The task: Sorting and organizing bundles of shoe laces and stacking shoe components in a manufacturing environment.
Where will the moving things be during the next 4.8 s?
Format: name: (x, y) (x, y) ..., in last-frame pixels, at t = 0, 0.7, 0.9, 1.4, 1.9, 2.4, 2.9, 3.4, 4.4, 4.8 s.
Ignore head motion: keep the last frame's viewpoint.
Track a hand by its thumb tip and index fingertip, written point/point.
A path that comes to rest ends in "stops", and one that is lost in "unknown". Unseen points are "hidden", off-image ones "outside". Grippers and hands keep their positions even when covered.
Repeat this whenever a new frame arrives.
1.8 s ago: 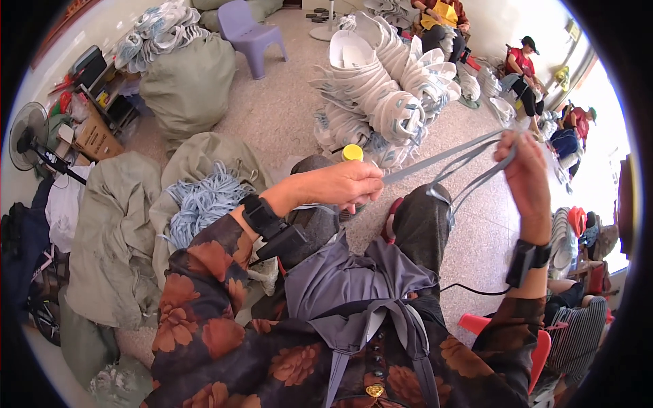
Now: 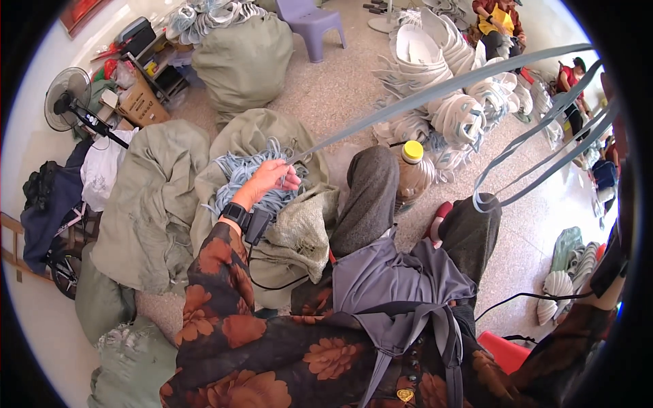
few loose blue shoelaces: (459, 82) (475, 167) (462, 190) (457, 194) (446, 199) (417, 251) (401, 247) (386, 249) (346, 275) (369, 267)
left hand: (289, 165)/(293, 173) (296, 191)/(300, 192) (294, 197)/(298, 198) (284, 190)/(288, 189) (278, 185)/(285, 185) (166, 203)/(164, 200) (183, 186)/(190, 171) (364, 252)/(363, 250) (292, 312)/(296, 305) (272, 189)/(269, 195)

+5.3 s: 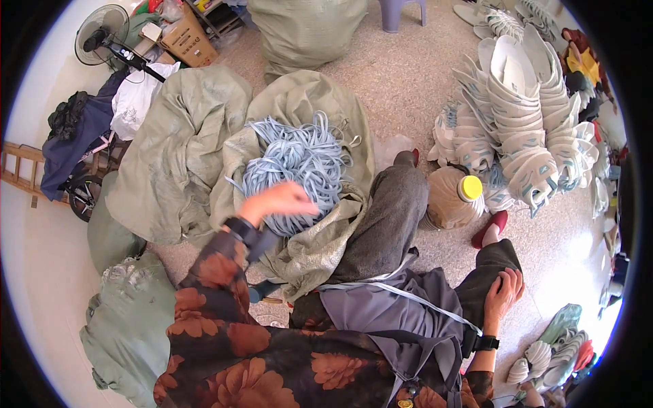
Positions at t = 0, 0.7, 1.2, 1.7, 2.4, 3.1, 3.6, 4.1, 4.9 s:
large bundle of blue shoelaces: (296, 165) (291, 131) (475, 230) (457, 233) (448, 224) (445, 218) (450, 234) (431, 219) (417, 220)
left hand: (307, 212)/(303, 203) (279, 97)/(284, 75) (498, 224)/(497, 205) (432, 260)/(456, 222) (443, 254)/(448, 224) (444, 253)/(456, 227) (437, 260)/(475, 219) (436, 248)/(449, 228) (440, 245)/(458, 233)
right hand: (501, 279)/(503, 274) (495, 273)/(497, 269) (496, 273)/(538, 231) (499, 254)/(504, 234) (468, 254)/(473, 251) (473, 264)/(476, 257) (487, 266)/(485, 246) (505, 273)/(517, 260) (465, 254)/(465, 260)

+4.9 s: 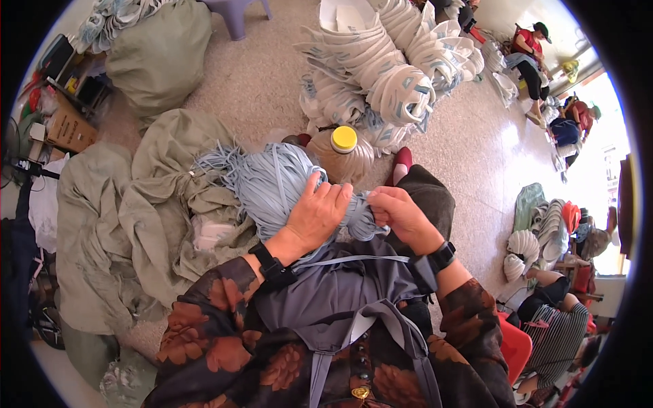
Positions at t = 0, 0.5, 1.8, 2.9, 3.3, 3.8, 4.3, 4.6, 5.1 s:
large bundle of blue shoelaces: (301, 194) (305, 199) (319, 207) (319, 195) (319, 195) (318, 199) (326, 171) (330, 168) (339, 173)
left hand: (338, 206)/(348, 185) (339, 208)/(348, 190) (334, 217)/(348, 203) (342, 200)/(349, 175) (345, 205)/(350, 179) (342, 209)/(352, 185) (339, 185)/(338, 159) (342, 188)/(338, 158) (342, 209)/(343, 172)
right hand: (369, 201)/(371, 206) (372, 202)/(371, 206) (394, 228)/(393, 233) (483, 119)/(460, 114) (417, 172)/(414, 171) (396, 185)/(392, 181) (393, 201)/(394, 181) (395, 162)/(392, 155) (381, 164)/(365, 159)

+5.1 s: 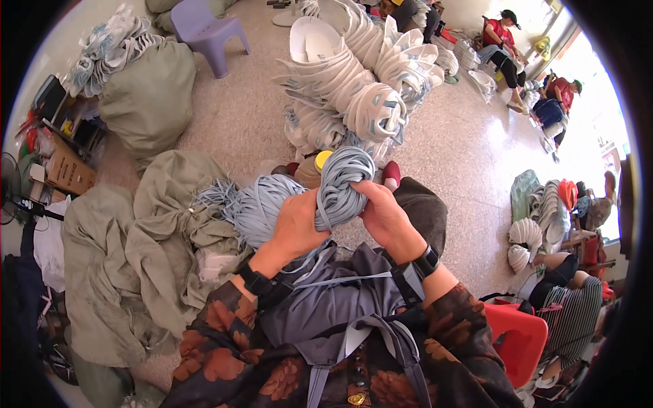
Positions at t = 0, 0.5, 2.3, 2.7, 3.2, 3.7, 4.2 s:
large bundle of blue shoelaces: (321, 194) (282, 189) (230, 160) (246, 160) (237, 84) (110, 73) (102, 109)
left hand: (330, 227)/(326, 193) (291, 193)/(307, 147) (228, 157)/(242, 146) (239, 154)/(250, 157) (257, 117)/(264, 142) unknown
right hand: (357, 180)/(343, 178) (302, 181)/(293, 159) (301, 201)/(286, 194) (286, 175)/(265, 161) (295, 136)/(284, 123) (274, 137)/(271, 123) (276, 182)/(270, 150)

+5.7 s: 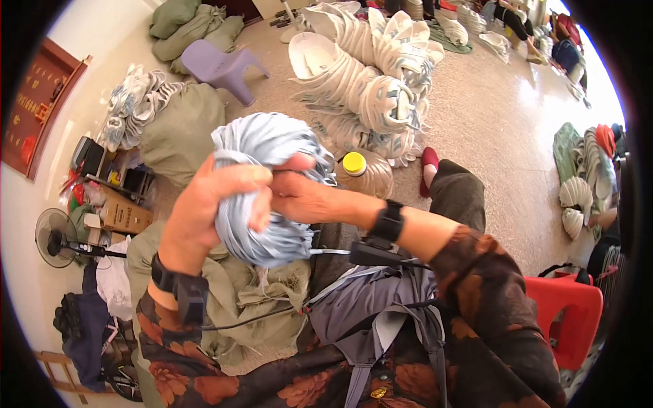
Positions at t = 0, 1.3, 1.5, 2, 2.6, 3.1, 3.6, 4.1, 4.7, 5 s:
large bundle of blue shoelaces: (265, 173) (189, 181) (244, 184) (271, 177) (236, 135) (269, 105) (347, 216) (346, 244) (343, 238) (335, 236)
single blue tying lace: hidden hidden hidden hidden hidden (97, 153) (304, 219) (312, 247) (316, 240) (318, 239)
left hand: (246, 174)/(266, 176) (137, 129)/(144, 122) (225, 148)/(234, 135) (239, 125)/(244, 117) (126, 84)/(130, 77) (87, 135)/(107, 111) (194, 222)/(208, 212) (253, 277)/(256, 276) (313, 253)/(311, 235) (312, 253)/(318, 253)
right hand: (274, 196)/(250, 191) (364, 166)/(353, 157) (261, 198)/(257, 136) (279, 245)/(265, 232) (405, 271)/(385, 249) (543, 145)/(524, 106) (515, 187)/(512, 178) (500, 207)/(486, 185) (358, 250)/(339, 237) (336, 245)/(319, 217)

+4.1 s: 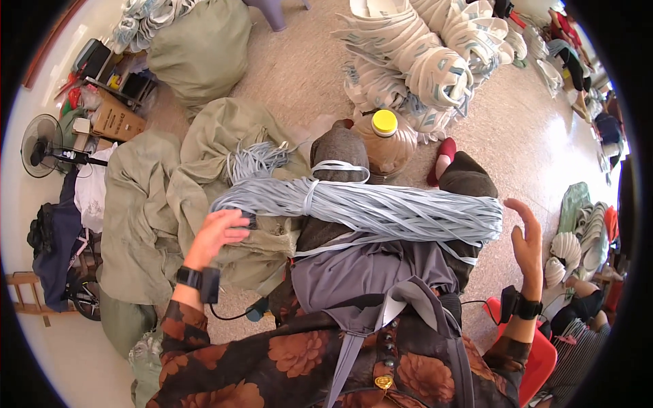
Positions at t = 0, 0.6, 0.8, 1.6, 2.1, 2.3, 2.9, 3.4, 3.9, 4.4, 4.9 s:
large bundle of blue shoelaces: (347, 204) (346, 197) (339, 192) (343, 189) (349, 190) (355, 205) (378, 204) (368, 206) (421, 218) (436, 216) (442, 212)
single blue tying lace: (309, 197) (316, 191) (319, 191) (327, 190) (392, 181) (377, 221) (553, 248) (498, 296) (471, 264) (448, 250) (451, 260)
left hand: (238, 214)/(240, 214) (312, 206)/(315, 184) (314, 208)/(318, 209) (311, 221)/(323, 198) (312, 217)/(322, 205) (301, 214)/(309, 203) (284, 209)/(284, 199) (260, 211)/(271, 188) (472, 225)/(478, 184) (458, 241)/(475, 216) (462, 231)/(488, 200)
right hand: (515, 231)/(512, 203) (367, 221)/(351, 200) (343, 207)/(334, 170) (316, 204)/(321, 201) (396, 164)/(387, 175) (385, 222)/(377, 224) (594, 237)/(592, 230) (588, 309)/(589, 303) (497, 257)/(492, 255) (482, 241)/(477, 239) (484, 253)/(481, 254)

